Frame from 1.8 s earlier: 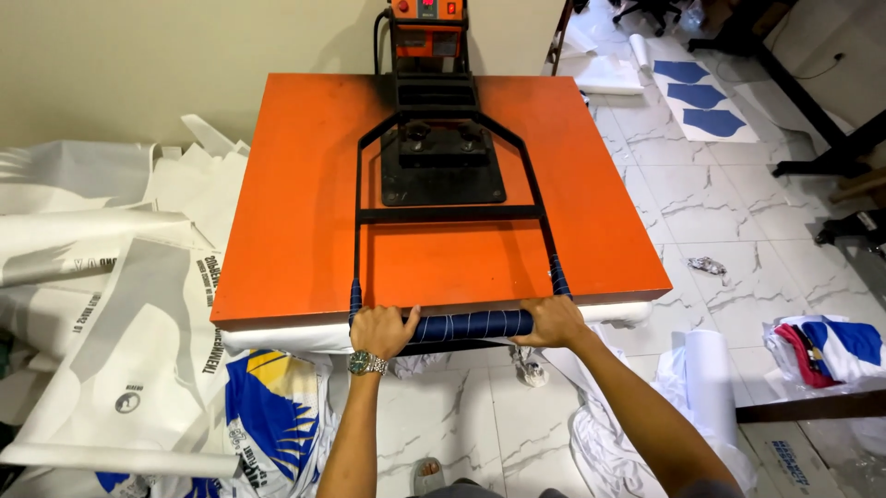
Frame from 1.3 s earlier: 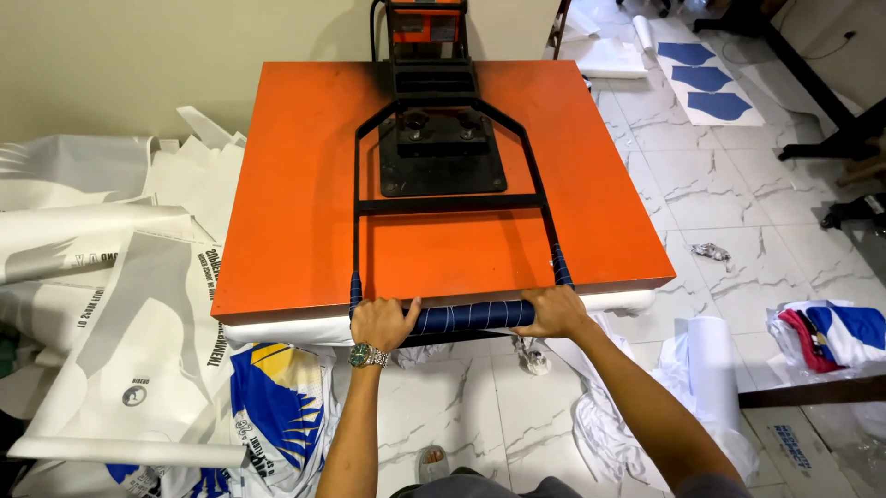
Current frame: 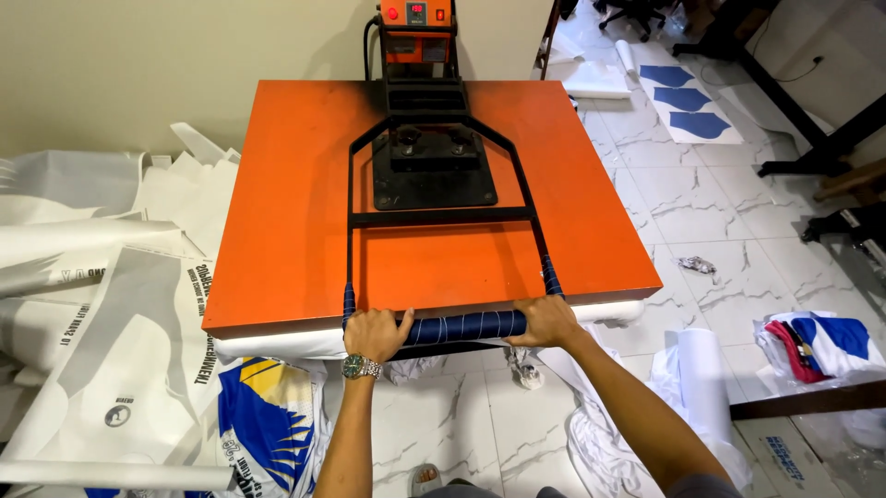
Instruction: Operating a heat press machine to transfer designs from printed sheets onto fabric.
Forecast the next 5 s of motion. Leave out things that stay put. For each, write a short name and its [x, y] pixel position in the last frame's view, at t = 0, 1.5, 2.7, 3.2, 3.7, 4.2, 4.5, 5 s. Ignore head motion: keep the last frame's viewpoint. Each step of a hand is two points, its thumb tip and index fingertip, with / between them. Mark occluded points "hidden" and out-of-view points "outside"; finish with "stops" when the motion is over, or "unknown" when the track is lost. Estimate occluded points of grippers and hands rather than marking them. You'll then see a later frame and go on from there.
orange heat press lid with handle: [429, 199] [452, 248] [452, 200] stops

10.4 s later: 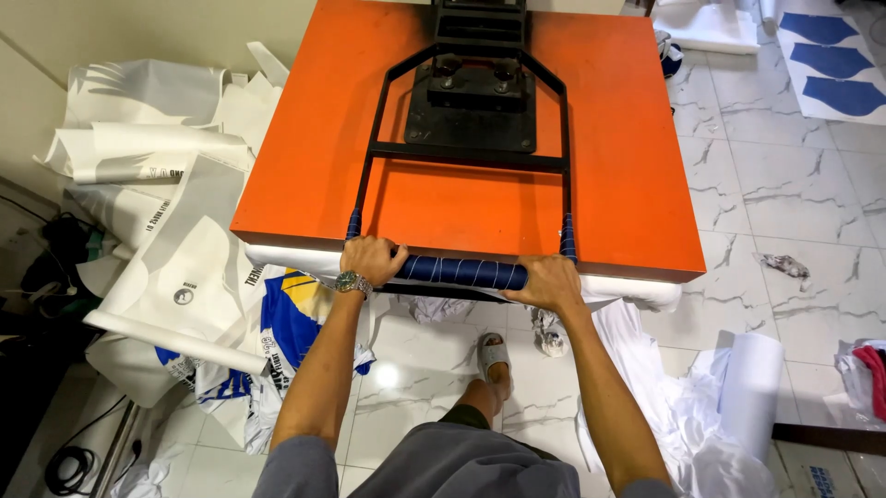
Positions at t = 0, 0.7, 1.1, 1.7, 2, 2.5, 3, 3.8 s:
orange heat press lid with handle: [469, 136] [472, 151] [469, 197] [472, 196] [471, 194] [468, 195] [470, 189] [470, 184]

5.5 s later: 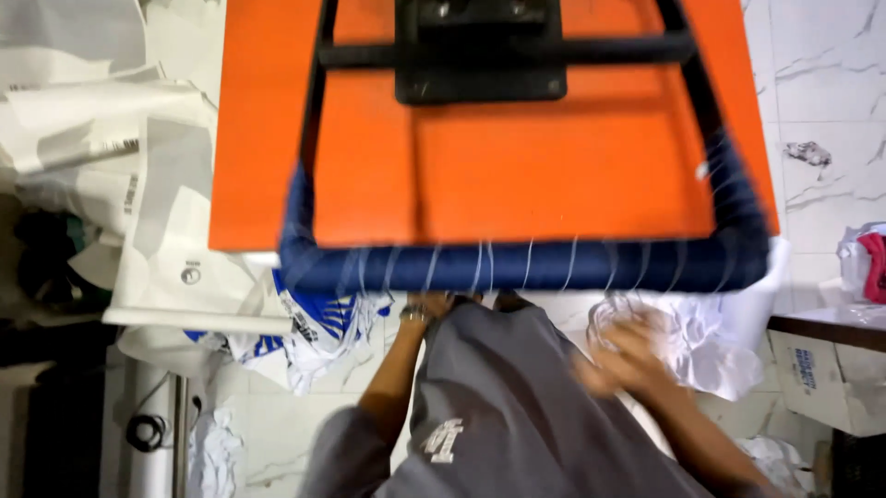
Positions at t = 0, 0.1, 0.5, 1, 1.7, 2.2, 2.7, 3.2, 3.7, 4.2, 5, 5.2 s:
sliding heat press bed with black handle: hidden [491, 263] [489, 246] [494, 278] [510, 293] stops
transfer sheet with faded wing design: hidden hidden [455, 226] [429, 272] [342, 327] [214, 231] [101, 146] stops
white fabric with blue and yellow prints: [263, 259] [263, 259] [263, 259] [263, 259] [263, 259] [263, 259] [263, 259] [450, 303] [385, 269] [265, 266] [257, 278] [256, 279]
left hand: [458, 296]/[454, 275] [456, 293]/[443, 271] [457, 336]/[450, 307] [323, 382]/[324, 371] [93, 381]/[79, 380] unknown
right hand: [618, 337]/[626, 339] [519, 306]/[517, 292] [500, 332]/[497, 309] [499, 435]/[496, 416] outside outside [437, 490]/[435, 483] [311, 382]/[310, 377] [232, 177]/[236, 161] [126, 164]/[108, 139] [229, 159]/[236, 156] [208, 158]/[215, 155]

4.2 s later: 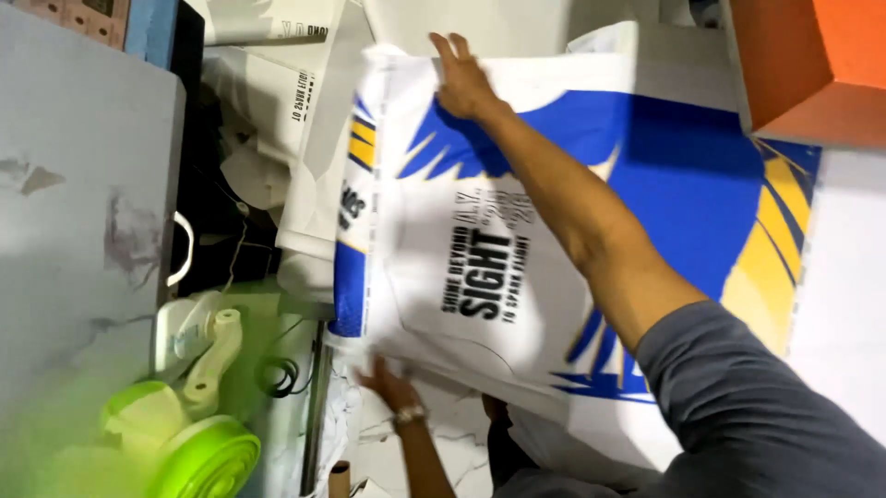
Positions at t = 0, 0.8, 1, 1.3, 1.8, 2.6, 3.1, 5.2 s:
white fabric with blue and yellow prints: [581, 235] [534, 242] [538, 241] [533, 244] [575, 251] outside outside hidden
left hand: [385, 360]/[367, 354] [489, 373]/[493, 369] [458, 373]/[463, 370] [440, 368]/[445, 364] [607, 374]/[575, 339] [649, 402]/[622, 367] [740, 462]/[728, 425] outside
right hand: [449, 77]/[436, 38] [553, 91]/[550, 88] [521, 85]/[518, 82] [494, 97]/[486, 77] [564, 157]/[570, 133] [838, 377]/[838, 366] outside outside

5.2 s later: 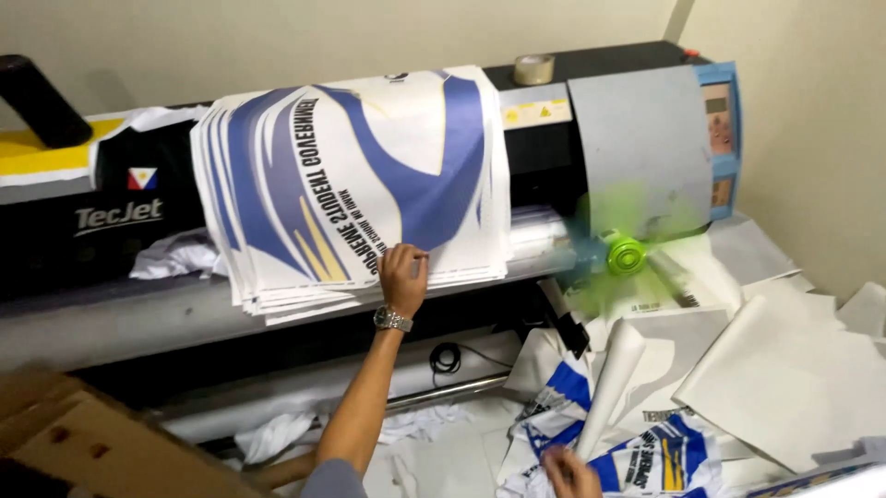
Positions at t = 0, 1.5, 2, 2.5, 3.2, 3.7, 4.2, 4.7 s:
transfer sheet with blue student government design: [357, 180] outside outside outside outside outside outside outside
left hand: [425, 258]/[425, 258] outside outside outside outside outside outside outside

